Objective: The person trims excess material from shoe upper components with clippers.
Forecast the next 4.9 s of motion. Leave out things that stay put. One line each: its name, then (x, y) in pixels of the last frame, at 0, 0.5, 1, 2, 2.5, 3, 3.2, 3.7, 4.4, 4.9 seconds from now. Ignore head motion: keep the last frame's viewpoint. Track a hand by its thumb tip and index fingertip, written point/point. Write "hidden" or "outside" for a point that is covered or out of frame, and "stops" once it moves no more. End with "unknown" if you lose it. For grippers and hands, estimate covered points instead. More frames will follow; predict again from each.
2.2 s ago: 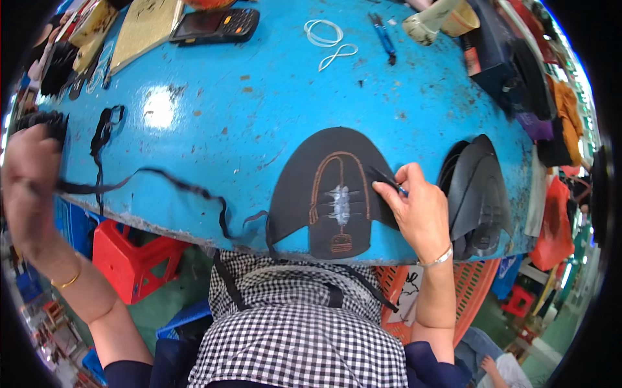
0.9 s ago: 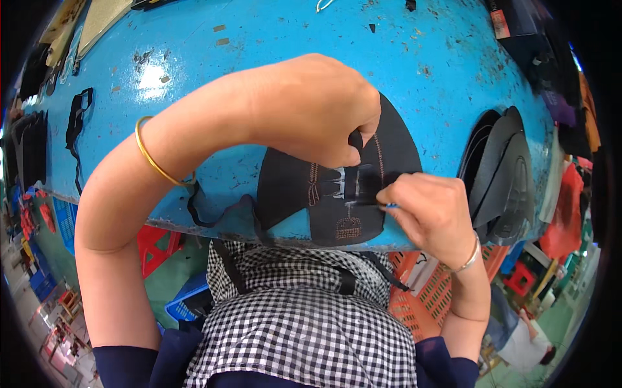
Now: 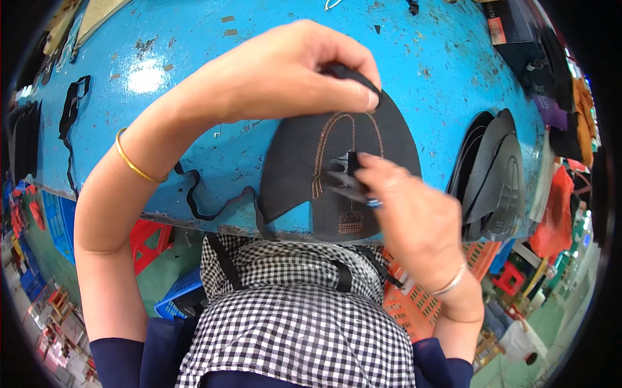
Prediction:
blue thread clippers: (358, 194) (464, 158) (515, 217) (382, 181) (387, 159) (388, 158) (387, 156) (329, 210) (343, 223) (508, 185)
long black ribbon: (202, 215) (192, 197) (206, 213) (205, 216) (207, 215) (205, 213) (203, 212) (200, 203) (317, 251) (394, 283)
black shoe upper with orange stitching: (340, 163) (422, 131) (476, 151) (476, 151) (476, 151) (476, 151) (476, 151) (476, 151) (476, 151) (467, 155)
black shoe upper with orange stitching: hidden (345, 174) (345, 174) (345, 174) (345, 174) (345, 174) (345, 174) (345, 174) (345, 174) (355, 154)
left hand: (365, 107)/(361, 104) (286, 46)/(297, 49) (346, 177)/(342, 167) (347, 136)/(352, 127) (340, 144)/(351, 133) (344, 143)/(356, 130) (353, 138)/(357, 127) (354, 128)/(354, 111) (327, 269)/(334, 256) (323, 252)/(375, 210)
right hand: (372, 194)/(370, 174) (448, 161)/(444, 150) (503, 219)/(506, 202) (391, 181)/(395, 178) (380, 170)/(397, 151) (377, 170)/(395, 152) (378, 167)/(399, 150) (338, 218)/(346, 170) (354, 227)/(355, 198) (490, 184)/(509, 184)

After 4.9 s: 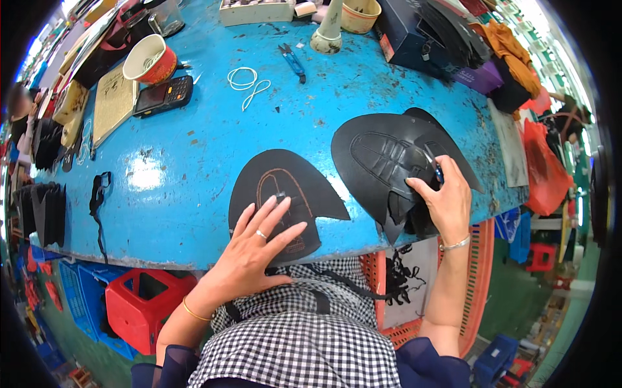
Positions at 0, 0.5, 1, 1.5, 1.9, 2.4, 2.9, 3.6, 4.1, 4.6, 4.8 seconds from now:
blue thread clippers: (434, 167) (314, 277) (476, 214) (525, 259) hidden hidden hidden (423, 195) (430, 198) stops
black shoe upper with orange stitching: (391, 165) (295, 213) (406, 171) (510, 218) (429, 183) (382, 209) hidden hidden hidden hidden hidden
black shoe upper with orange stitching: (282, 199) (244, 183) (273, 225) (420, 190) hidden hidden hidden hidden hidden hidden hidden
stack of orange-stitched black shoe uppers: (437, 160) (437, 160) (437, 160) (437, 160) (416, 176) (413, 171) (379, 206) (350, 245) (302, 175) (273, 171) (276, 170)
left hand: (288, 278)/(307, 232) (275, 276)/(282, 237) (229, 272)/(249, 257) (447, 147)/(444, 147) (458, 128)/(451, 127) (439, 169)/(416, 132) (377, 202)/(371, 161) (327, 266)/(329, 229) (263, 236)/(263, 191) (250, 224)/(209, 168) (263, 227)/(238, 177)
right hand: (415, 176)/(435, 166) (315, 258)/(319, 258) (460, 206)/(458, 202) (525, 255)/(523, 241) (473, 232)/(475, 223) (423, 234)/(422, 223) (395, 251)/(397, 245) (421, 206)/(434, 182) (347, 269)/(354, 209) (309, 235)/(356, 149) (307, 222)/(367, 144)

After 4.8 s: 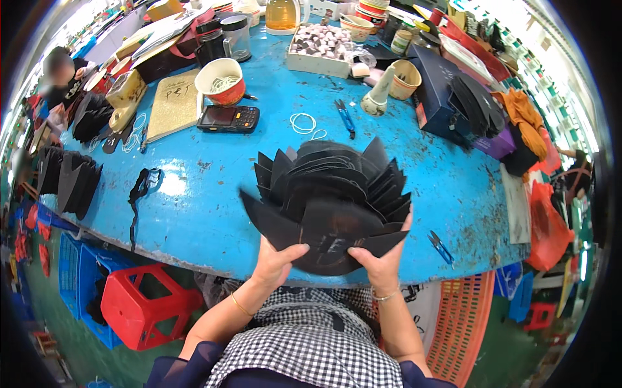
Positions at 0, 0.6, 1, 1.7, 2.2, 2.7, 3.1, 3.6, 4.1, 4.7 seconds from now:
stack of orange-stitched black shoe uppers: (328, 206) (331, 212) (339, 230) (338, 236) (328, 250) (328, 282) (329, 283) (332, 261) (325, 233) (325, 237)
left hand: (307, 251)/(290, 206) (300, 255)/(283, 213) (306, 279)/(265, 199) (303, 276)/(289, 222) (288, 231)/(287, 211) (301, 288)/(295, 262) (292, 288)/(289, 261) (285, 259)/(281, 230) (271, 220)/(268, 200) (292, 129)/(291, 124)
right hand: (346, 251)/(399, 197) (348, 278)/(384, 216) (360, 284)/(422, 217) (346, 279)/(378, 236) (346, 294)/(399, 216) (388, 281)/(381, 236) (384, 283)/(386, 242) (388, 252)/(386, 220) (366, 219)/(386, 193) (389, 221)/(397, 206)

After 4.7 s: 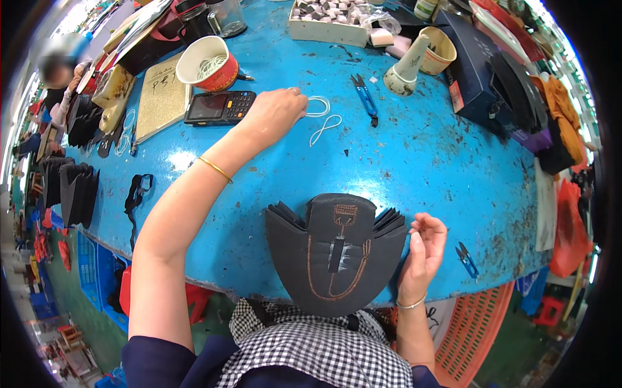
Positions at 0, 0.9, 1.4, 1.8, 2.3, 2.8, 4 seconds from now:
stack of orange-stitched black shoe uppers: (336, 252) (336, 252) (336, 252) (336, 252) (339, 240) (324, 271) (197, 354)
white rubber band: (316, 106) (317, 104) (393, 247) (347, 285) (326, 230) (303, 288) (194, 357)
left hand: (300, 113)/(299, 107) (306, 109)/(305, 106) (365, 234)/(377, 227) (348, 226)/(371, 188) (338, 215)/(333, 167) (303, 291)/(299, 241) (190, 357)/(178, 345)
right hand: (416, 235)/(427, 217) (417, 227)/(422, 218) (369, 252)/(385, 216) (313, 337)/(314, 336) (322, 277)/(316, 265) (327, 316)/(314, 311) (248, 245)/(243, 245)

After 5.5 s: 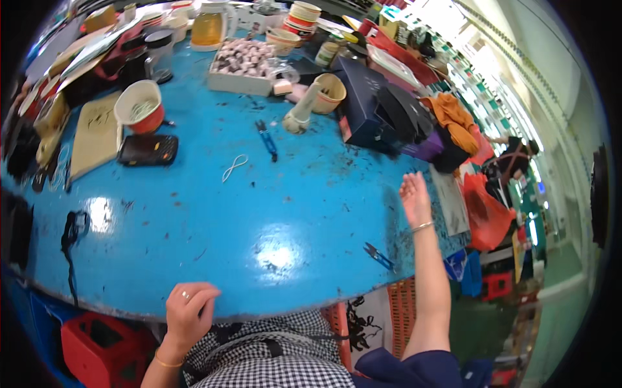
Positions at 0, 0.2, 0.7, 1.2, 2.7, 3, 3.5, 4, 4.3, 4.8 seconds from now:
long black ribbon: hidden hidden hidden hidden hidden hidden hidden (232, 344) (206, 347) (214, 374)
stack of plain black shoe uppers: (403, 113) (403, 113) (404, 115) (411, 111) (264, 259) stops
left hand: (212, 300)/(217, 298) (207, 294)/(213, 292) (203, 293)/(210, 291) (204, 290)/(211, 287) (239, 239)/(227, 208) (215, 306)/(218, 291) (203, 329)/(201, 318) (215, 356)/(214, 348) (150, 353)/(161, 362) outside/(143, 387)
right hand: (412, 177)/(402, 177) (429, 133)/(409, 142) (437, 123)/(414, 131) (430, 118)/(428, 118) (287, 332)/(282, 318) (291, 328)/(290, 322) (284, 329)/(283, 324) (250, 349)/(243, 343) (272, 341)/(270, 339) (343, 307)/(345, 304)

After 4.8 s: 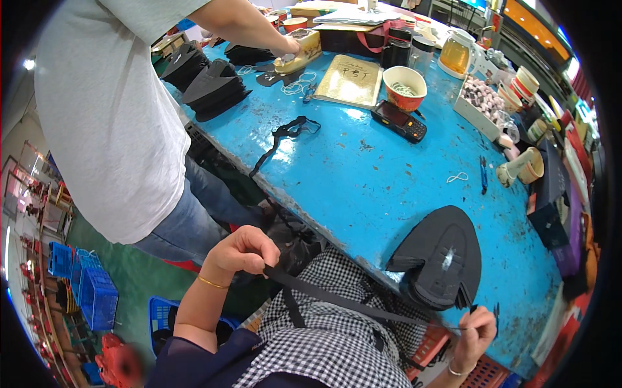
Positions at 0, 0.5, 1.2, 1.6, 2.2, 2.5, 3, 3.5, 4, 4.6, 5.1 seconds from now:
blue thread clippers: (497, 315) (497, 315) (497, 315) (497, 315) (496, 317) (491, 324) (462, 289) (459, 279) (465, 279) (451, 285) (464, 263)
long black ribbon: (350, 305) (321, 281) (373, 303) (377, 309) (382, 228) (392, 234) stops
left hand: (260, 265)/(265, 268) (219, 231)/(222, 244) (371, 318)/(384, 301) (376, 313)/(380, 305) (441, 251)/(440, 247) (444, 262)/(443, 261) (443, 260)/(443, 259) (443, 259)/(445, 255) (441, 261)/(442, 260) (446, 244)/(447, 238) (447, 243)/(446, 239)
right hand: (471, 325)/(470, 327) (433, 319)/(437, 318) (370, 319)/(371, 307) (385, 318)/(388, 314) (496, 315)/(506, 312) (497, 313)/(498, 316) (465, 289)/(469, 285) (459, 285)/(462, 279) (462, 282)/(465, 278) (454, 285)/(460, 280) (460, 268)/(470, 262)

